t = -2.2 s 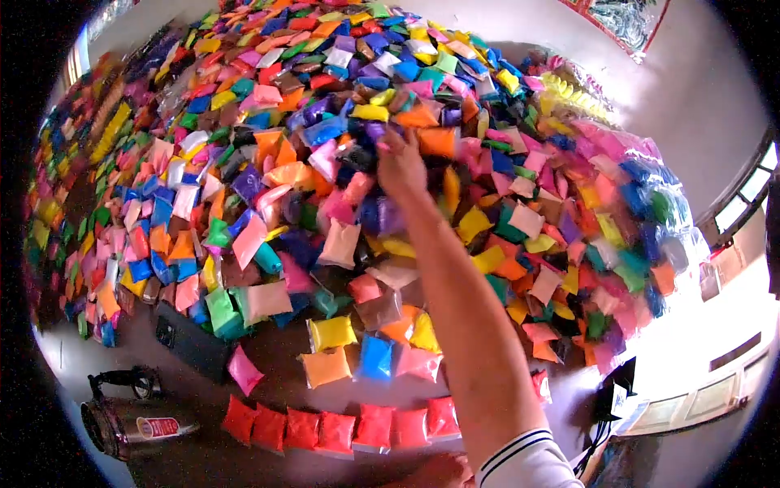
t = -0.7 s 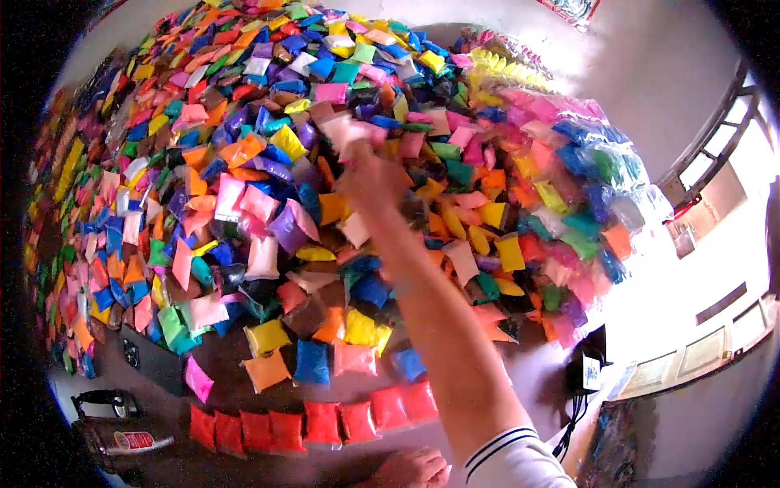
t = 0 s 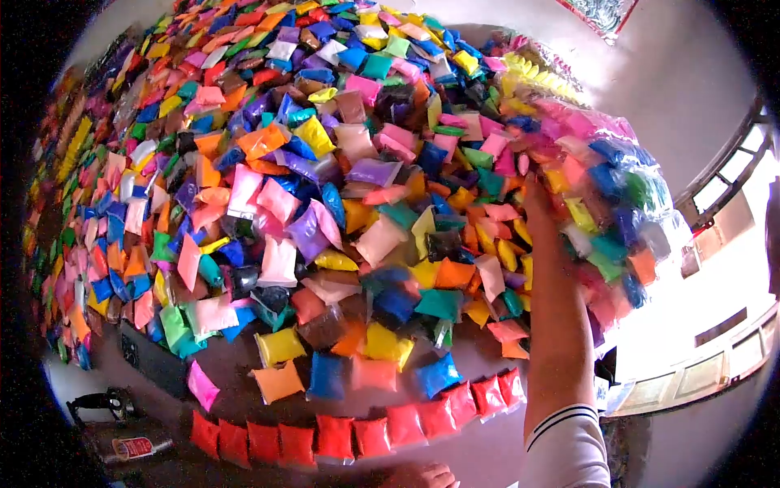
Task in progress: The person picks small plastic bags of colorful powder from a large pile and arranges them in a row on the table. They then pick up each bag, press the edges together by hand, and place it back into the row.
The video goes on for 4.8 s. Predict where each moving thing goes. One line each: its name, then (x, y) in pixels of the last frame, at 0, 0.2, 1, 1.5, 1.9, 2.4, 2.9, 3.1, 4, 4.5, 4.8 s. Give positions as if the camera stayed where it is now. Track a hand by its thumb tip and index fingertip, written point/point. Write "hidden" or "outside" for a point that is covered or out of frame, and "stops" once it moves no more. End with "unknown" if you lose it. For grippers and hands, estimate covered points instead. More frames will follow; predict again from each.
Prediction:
right hand: (529, 164)/(534, 165) (521, 159)/(520, 166) (408, 169)/(420, 149) (540, 198)/(526, 197) (457, 276)/(473, 235) (465, 246)/(481, 200) (521, 183)/(533, 183) (483, 196)/(490, 193) (489, 249)/(493, 230) (497, 223)/(501, 218) (550, 239)/(548, 243)

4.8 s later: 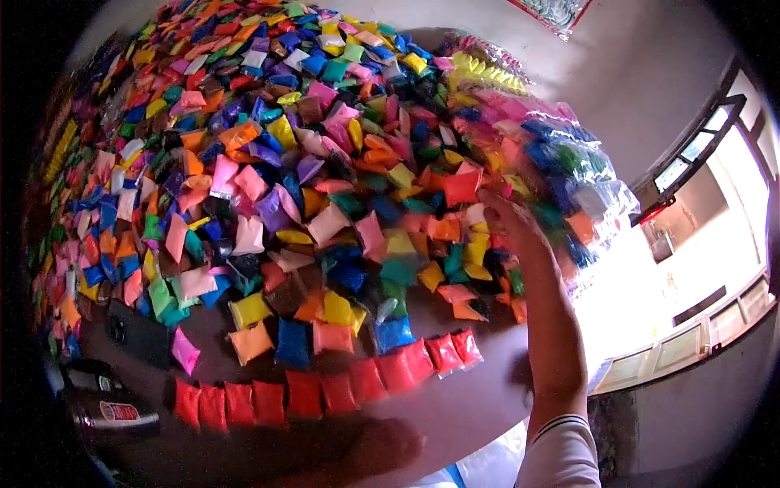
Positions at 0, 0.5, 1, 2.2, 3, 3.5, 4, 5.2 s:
red powder bag: (462, 187) (413, 407) (433, 414) (425, 422) stops
left hand: (418, 448)/(412, 442) (411, 427)/(412, 425) (409, 432)/(409, 432) (424, 439)/(421, 422) (420, 435)/(412, 427) stops
right hand: (481, 202)/(481, 207) (437, 406)/(435, 413) (441, 418)/(440, 414) (424, 417)/(416, 411) (432, 411)/(423, 414) (418, 423)/(412, 416) (426, 412)/(411, 413) (430, 412)/(418, 415)

